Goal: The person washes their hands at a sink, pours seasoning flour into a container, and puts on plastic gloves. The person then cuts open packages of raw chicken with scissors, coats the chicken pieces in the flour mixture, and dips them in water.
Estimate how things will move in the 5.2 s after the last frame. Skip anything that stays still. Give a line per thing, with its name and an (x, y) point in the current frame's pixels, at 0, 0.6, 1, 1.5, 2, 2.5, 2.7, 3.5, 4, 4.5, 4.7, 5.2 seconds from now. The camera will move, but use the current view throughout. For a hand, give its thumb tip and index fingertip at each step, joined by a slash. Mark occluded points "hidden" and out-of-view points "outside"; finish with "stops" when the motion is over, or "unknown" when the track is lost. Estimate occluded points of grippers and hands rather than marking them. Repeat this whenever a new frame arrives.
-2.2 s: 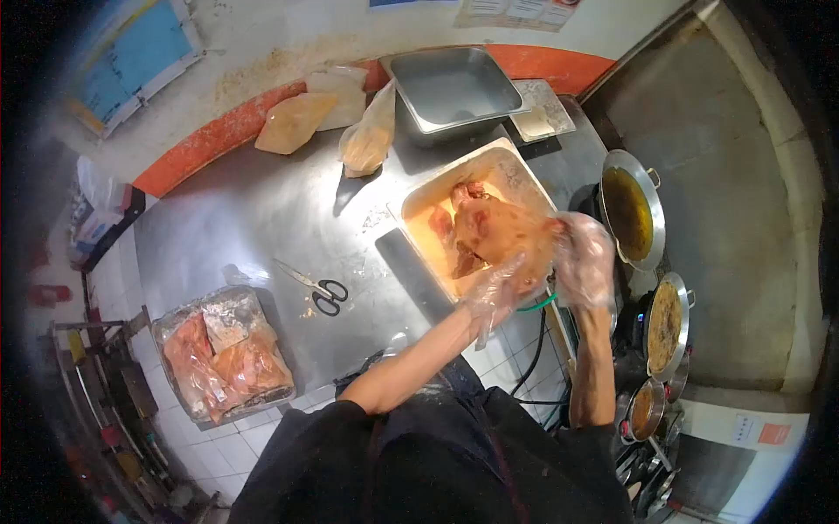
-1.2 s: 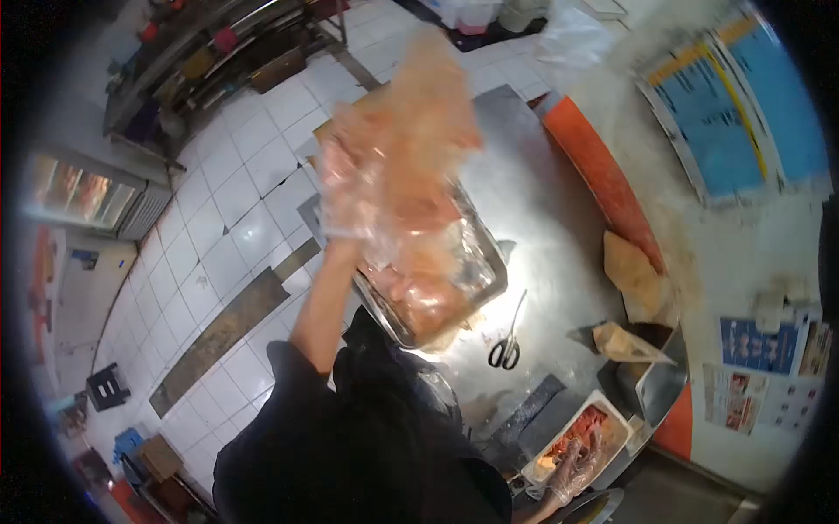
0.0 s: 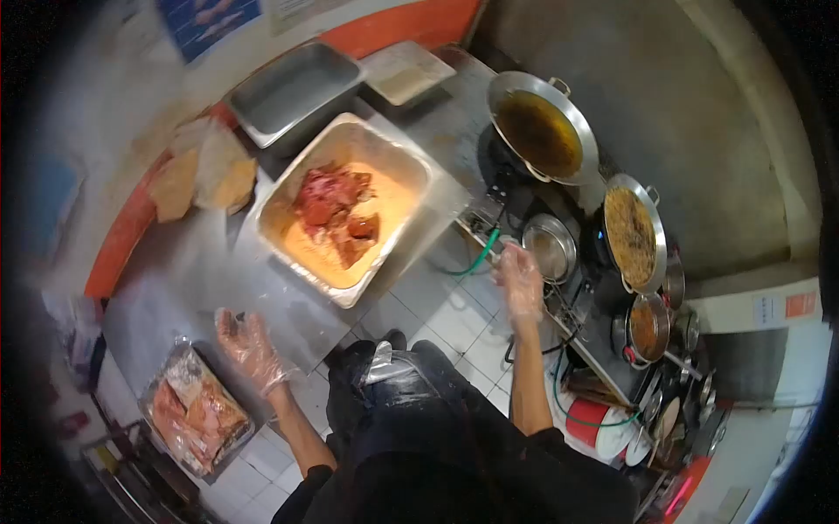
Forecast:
steel pan of seasoned flour: (345, 210) (345, 210) (345, 210) (345, 210) (345, 210) (345, 210) (345, 210) (345, 210) (345, 210) (340, 220) (346, 239) (360, 249)
pile of raw chicken pieces: (336, 210) (336, 210) (336, 210) (336, 210) (336, 210) (336, 210) (336, 210) (336, 210) (336, 210) (336, 210) (336, 210) (343, 237)
left hand: (251, 318)/(224, 314) (273, 236)/(238, 233) (284, 227)/(251, 216) (314, 230)/(289, 211) (338, 242)/(324, 218) (350, 245)/(338, 221) (346, 251)/(335, 228) (371, 251)/(361, 231) (391, 248)/(382, 229) (381, 270)/(382, 265) (386, 290)/(382, 281) (300, 213)/(294, 229)
right hand: (509, 253)/(505, 246) (476, 230)/(470, 229) (473, 225)/(470, 227) (464, 233)/(465, 235) (479, 232)/(472, 239) (476, 235)/(473, 235) (472, 236)/(466, 236) (470, 242)/(467, 246) (516, 272)/(513, 269) (484, 218)/(485, 211) (415, 193)/(418, 176) (320, 200)/(338, 198)

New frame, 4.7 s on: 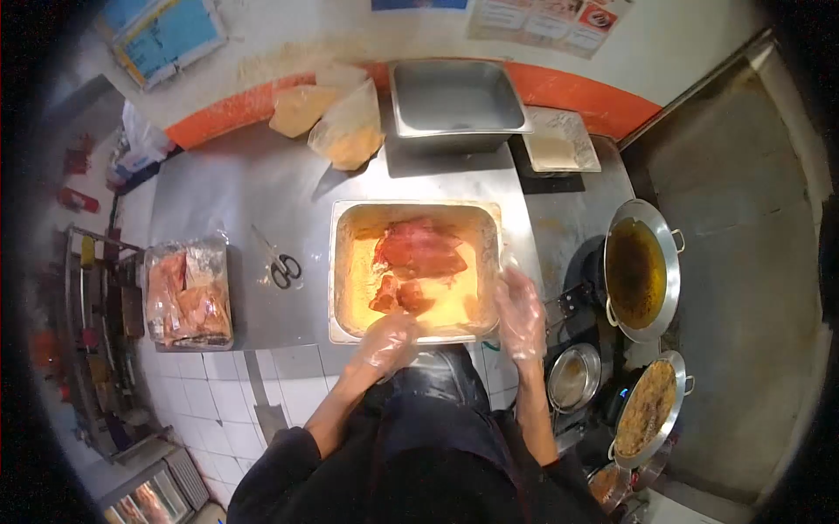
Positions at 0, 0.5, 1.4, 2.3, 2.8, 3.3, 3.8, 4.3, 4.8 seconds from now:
pile of raw chicken pieces: (417, 262) (407, 266) (420, 279) (406, 293) (415, 300) (401, 288) (397, 280) (404, 287) (403, 271)
left hand: (418, 342)/(419, 333) (391, 231)/(377, 235) (381, 251)/(384, 262) (365, 258)/(370, 258) (389, 269)/(398, 272) (366, 262)/(376, 265) (352, 238)/(367, 247) (372, 266)/(381, 269) (352, 247)/(364, 251)
right hand: (496, 289)/(509, 270) (415, 230)/(432, 234) (416, 224)/(423, 235) (385, 247)/(394, 245) (409, 269)/(418, 264) (413, 252)/(408, 245) (399, 229)/(410, 231) (420, 255)/(422, 262) (427, 238)/(437, 236)

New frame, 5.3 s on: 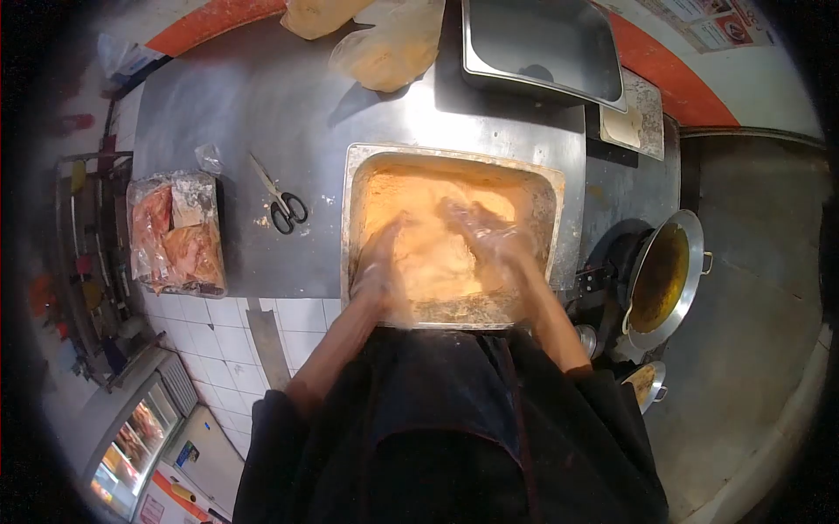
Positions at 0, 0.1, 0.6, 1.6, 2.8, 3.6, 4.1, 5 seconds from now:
pile of raw chicken pieces: (435, 255) (437, 251) (428, 236) (439, 241) (447, 264) (431, 228) (433, 263) (441, 260)
left hand: (400, 224)/(405, 225) (402, 222)/(408, 222) (399, 175)/(411, 179) (403, 197)/(404, 200) (416, 228)/(418, 235) (395, 186)/(407, 198) (398, 212)/(409, 216) (397, 239)/(406, 240)
right hand: (457, 222)/(459, 213) (445, 227)/(444, 217) (445, 180)/(449, 186) (449, 198)/(464, 189) (437, 247)/(467, 218) (443, 187)/(448, 183) (447, 246)/(453, 220) (478, 234)/(490, 208)

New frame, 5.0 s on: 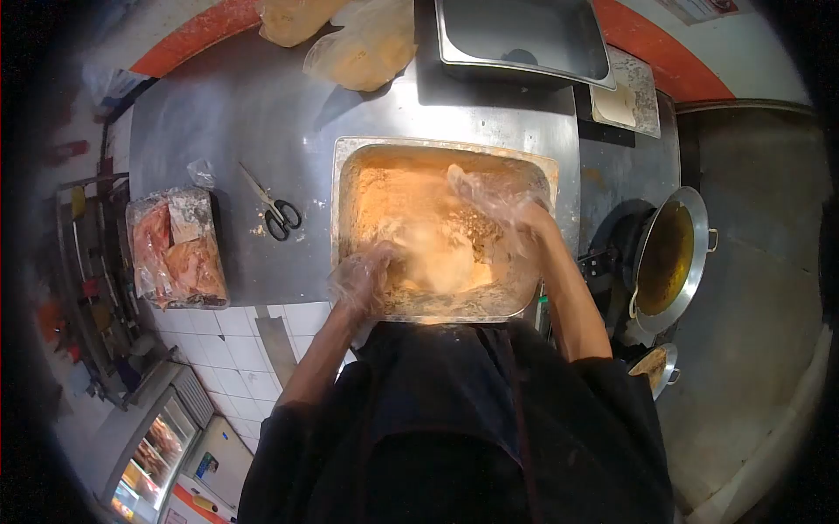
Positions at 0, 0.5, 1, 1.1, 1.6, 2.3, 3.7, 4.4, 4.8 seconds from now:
pile of raw chicken pieces: (435, 255) (426, 251) (423, 239) (430, 237) (428, 253) (437, 257) (438, 245) (424, 235) (436, 250)
left hand: (389, 237)/(399, 238) (416, 225)/(408, 222) (398, 172)/(397, 175) (400, 200)/(394, 198) (417, 210)/(405, 214) (403, 235)/(405, 218) (397, 241)/(394, 224) (395, 198)/(398, 198) (414, 228)/(406, 218)
right hand: (471, 226)/(483, 199) (423, 254)/(445, 215) (412, 183)/(410, 178) (417, 206)/(421, 196) (437, 235)/(436, 207) (433, 217)/(446, 201) (459, 210)/(458, 209) (420, 185)/(433, 175) (439, 206)/(443, 186)

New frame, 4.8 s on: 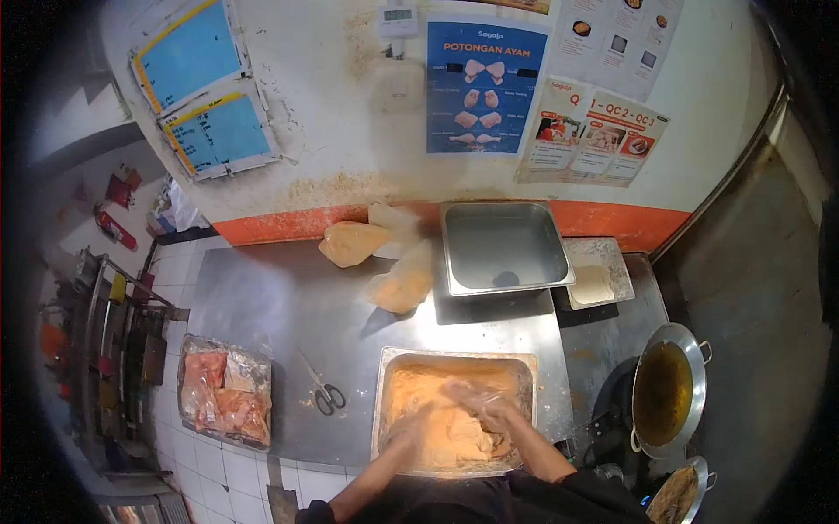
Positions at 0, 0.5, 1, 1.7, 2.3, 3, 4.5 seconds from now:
pile of raw chicken pieces: (452, 430) (438, 426) (470, 427) (470, 427) (470, 427) (452, 420) (441, 412)
left hand: (435, 410)/(428, 406) (410, 407)/(415, 405) (408, 396)/(408, 396) (414, 407)/(406, 408) (417, 417)/(406, 420) (429, 416)/(427, 409) (420, 379)/(420, 383)
right hand: (453, 395)/(456, 383) (471, 405)/(466, 392) (546, 518)/(539, 507) outside outside (515, 440)/(523, 421) (448, 378)/(459, 375)

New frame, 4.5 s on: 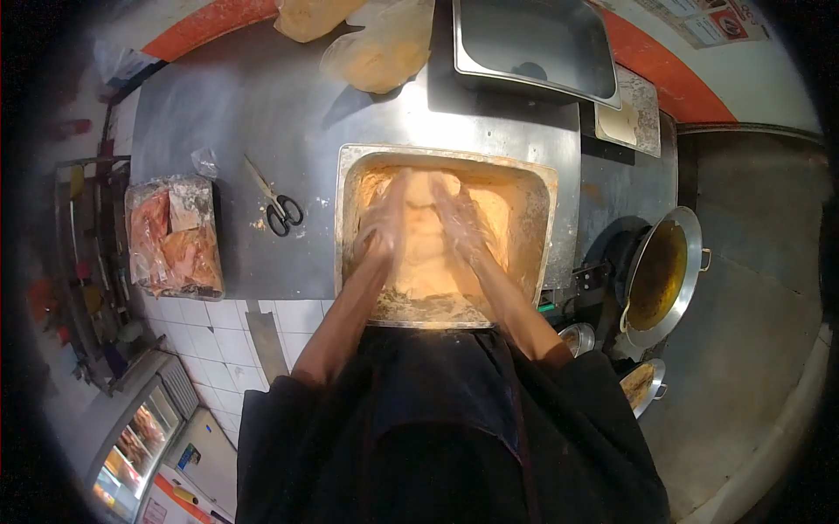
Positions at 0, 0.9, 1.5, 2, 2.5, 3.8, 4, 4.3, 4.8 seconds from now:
steel pan of seasoned flour: (446, 237) (446, 237) (446, 237) (446, 237) (446, 237) (446, 237) (446, 237) (507, 181) (506, 179)
pile of raw chicken pieces: (423, 233) (438, 244) (446, 264) (444, 259) (432, 243) (531, 211) (540, 202) stops
handful of floured chicken: hidden hidden hidden (476, 208) (481, 215) (570, 152) (596, 118) (533, 13) (512, 43)
left hand: (399, 187)/(399, 190) (406, 240)/(390, 225) (435, 288)/(428, 251) (408, 224)/(386, 216) (392, 205)/(387, 204) (525, 166)/(494, 138) (533, 216)/(508, 179) (529, 229)/(509, 189) (512, 244)/(504, 209)
right hand: (439, 188)/(452, 183) (484, 247)/(480, 223) (477, 233)/(482, 223) (490, 210)/(496, 197) (502, 214)/(498, 195) (585, 166)/(588, 151) (615, 110)/(616, 102) (544, 13)/(546, 9) (518, 36)/(520, 29)

